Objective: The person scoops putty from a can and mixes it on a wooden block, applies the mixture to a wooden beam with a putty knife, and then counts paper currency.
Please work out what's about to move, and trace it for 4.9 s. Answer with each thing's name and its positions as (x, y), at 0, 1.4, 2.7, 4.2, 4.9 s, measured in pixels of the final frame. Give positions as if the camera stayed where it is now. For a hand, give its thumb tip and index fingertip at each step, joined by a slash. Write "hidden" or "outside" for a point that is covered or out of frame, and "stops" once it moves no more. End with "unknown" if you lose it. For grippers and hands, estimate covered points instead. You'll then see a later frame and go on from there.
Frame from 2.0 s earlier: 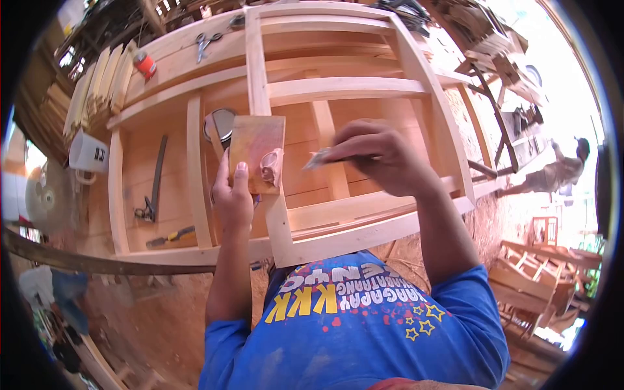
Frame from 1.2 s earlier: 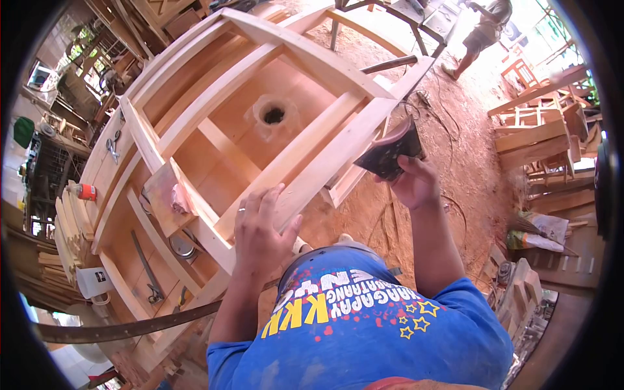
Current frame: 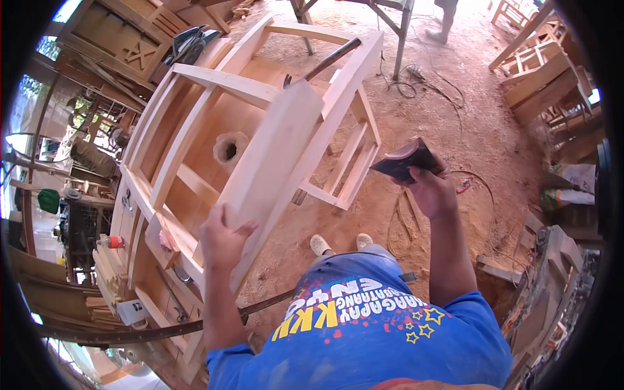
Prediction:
metal putty knife: (408, 162) (325, 62) (344, 79) (340, 72) (312, 71)
left hand: (254, 220)/(227, 203) (258, 173)/(242, 136) (260, 176)/(238, 132) (267, 171)/(245, 125) (269, 167)/(243, 123)
right hand: (415, 170)/(412, 146) (341, 66)/(328, 61) (361, 81)/(348, 79) (340, 66)/(333, 68) (321, 78)/(327, 79)

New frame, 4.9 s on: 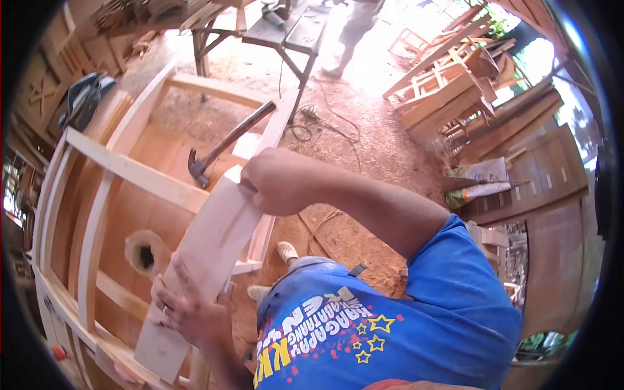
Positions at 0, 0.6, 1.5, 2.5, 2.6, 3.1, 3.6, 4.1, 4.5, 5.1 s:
metal putty knife: (248, 184) (290, 151) (239, 168) (239, 159) (241, 154) (236, 159) (265, 175) (220, 225) (213, 237) (213, 237)
left hand: (212, 295)/(171, 257) (234, 292)/(172, 264) (172, 237)/(171, 259) (170, 239)/(174, 265) (172, 237)/(175, 263) (171, 239)/(177, 269) (174, 237)/(179, 266) (156, 268)/(155, 257) (144, 284)/(143, 271) (226, 289)/(207, 275)
right hand: (262, 197)/(265, 192) (299, 156)/(283, 146) (250, 163)/(244, 160) (260, 153)/(249, 160) (261, 148)/(250, 154) (259, 153)/(251, 160) (292, 168)/(277, 171) (226, 221)/(216, 188) (307, 203)/(312, 205) (433, 235)/(437, 238)

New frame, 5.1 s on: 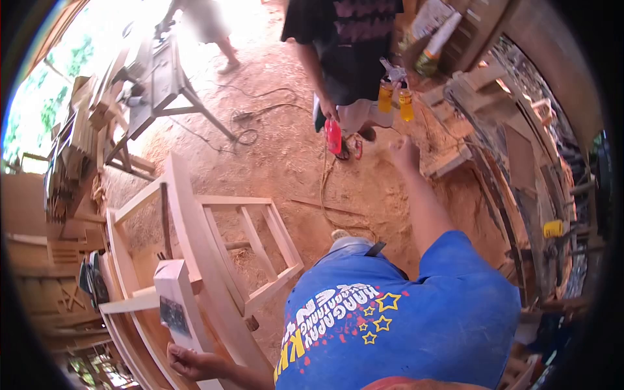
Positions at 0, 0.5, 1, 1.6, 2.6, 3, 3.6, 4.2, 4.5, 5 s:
small clear plastic bag: hidden hidden (492, 198) (492, 233) (358, 269) (361, 281) (354, 311) (367, 285) (383, 287) (407, 301)
bunch of banknotes with purple bill: hidden hidden hidden hidden hidden hidden hidden (473, 260) (466, 264) (495, 264)
left hand: (170, 349)/(167, 344) (262, 228)/(256, 230) (316, 198)/(312, 198) (351, 233)/(347, 231) (333, 236)/(354, 235) (342, 249)/(359, 254) (345, 300)/(350, 300) (356, 271)/(373, 276) (378, 275)/(392, 280) (424, 281)/(424, 288)
right hand: (390, 144)/(400, 142) (455, 143)/(465, 147) (487, 202)/(485, 201) (493, 239)/(493, 239) (395, 306)/(396, 303) (392, 316)/(391, 309) (412, 329)/(411, 324) (471, 268)/(478, 258) (470, 266)/(474, 261) (493, 262)/(492, 261)

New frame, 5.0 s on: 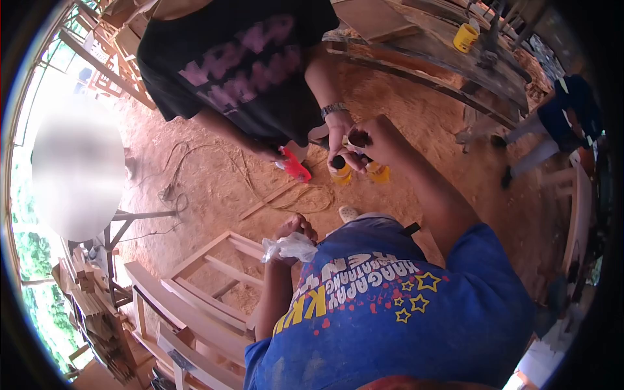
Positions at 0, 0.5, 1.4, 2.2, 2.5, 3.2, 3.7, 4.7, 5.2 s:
small clear plastic bag: (290, 249) (297, 236) (444, 266) (521, 237) (541, 218) (559, 185) (566, 176) (567, 141) (559, 133)
bunch of banknotes with purple bill: (358, 139) (359, 126) (459, 218) (530, 197) (544, 186) (552, 153) (562, 138) (555, 103) (548, 99)
red banknote: hidden hidden hidden hidden hidden hidden (569, 150) (563, 117) (557, 111)
left hand: (291, 219)/(302, 224) (295, 211)/(303, 211) (449, 232)/(449, 234) (528, 212)/(524, 202) (545, 198)/(537, 188) (555, 165)/(548, 158) (565, 151)/(559, 147) (559, 118)/(557, 117) (552, 110)/(548, 109)
right hand: (348, 141)/(352, 140) (349, 123)/(352, 111) (451, 221)/(452, 220) (530, 199)/(529, 191) (542, 186)/(544, 181) (553, 155)/(549, 146) (567, 144)/(559, 135) (560, 112)/(557, 105) (553, 109)/(551, 110)

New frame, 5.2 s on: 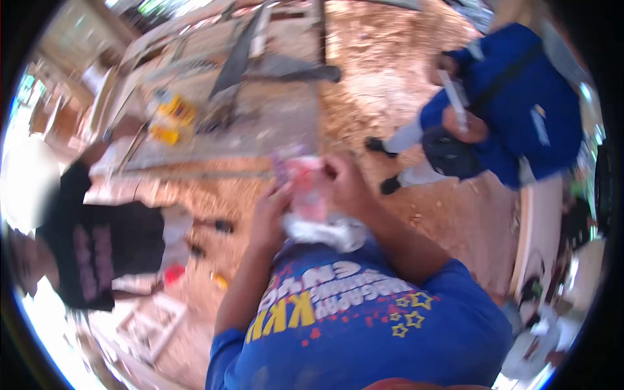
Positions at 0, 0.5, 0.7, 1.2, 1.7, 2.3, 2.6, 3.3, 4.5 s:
small clear plastic bag: (325, 232) (284, 232) (279, 206) (259, 183) (247, 178) (251, 176) (265, 171) (266, 170) (257, 176)
bunch of banknotes with purple bill: (289, 161) (277, 165) (273, 155) (233, 143) (230, 140) (234, 135) (244, 132) (240, 135) (233, 144)
red banknote: (308, 187) (304, 182) (326, 145) (311, 116) (287, 121) (287, 120) (266, 110) stops
purple 100 banknote: hidden hidden hidden hidden hidden hidden hidden (274, 117) (262, 101)
left hand: (292, 189)/(295, 181) (275, 179)/(279, 174) (267, 155)/(272, 151) (226, 143)/(234, 139) (225, 140)/(231, 137) (229, 136)/(234, 136) (239, 135)/(241, 135) (237, 140)/(240, 139) (229, 146)/(235, 141)
right hand: (312, 175)/(318, 172) (318, 167)/(322, 164) (334, 128)/(335, 127) (309, 112)/(316, 103) (291, 127)/(292, 109) (291, 126)/(291, 112) (244, 126)/(255, 123) (277, 109)/(282, 109) (311, 105)/(306, 125)

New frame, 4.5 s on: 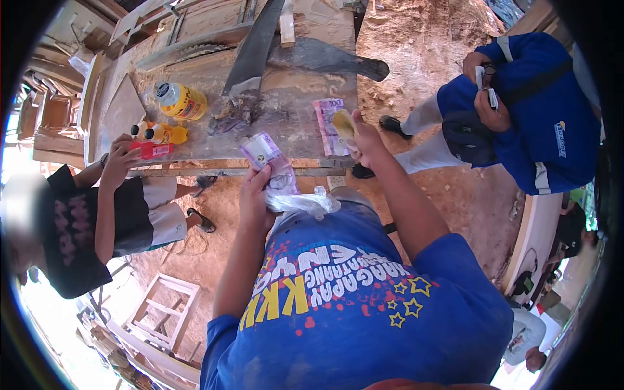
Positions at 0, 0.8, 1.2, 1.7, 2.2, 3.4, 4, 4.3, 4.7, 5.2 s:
small clear plastic bag: (302, 203) (294, 203) (291, 205) (290, 208) (294, 208) (311, 209) (298, 211) (301, 208) stops
bunch of banknotes with purple bill: (270, 164) (261, 167) (258, 169) (258, 171) (263, 170) (282, 173) (268, 177) (271, 174) stops
left hand: (267, 167)/(271, 158) (256, 169)/(262, 163) (254, 171)/(259, 164) (254, 174)/(259, 163) (258, 171)/(266, 165) (277, 175)/(285, 171) (264, 181)/(270, 175) (267, 177)/(275, 171) (266, 177)/(272, 171) (271, 175)/(277, 168)
right hand: (354, 110)/(345, 129) (345, 120)/(345, 121) (345, 121)/(352, 124) (340, 132)/(341, 114) (335, 136)/(341, 114) (324, 130)/(324, 129) (336, 147)/(334, 120) (335, 147)/(333, 119) (334, 147)/(331, 118) (332, 139)/(334, 118)

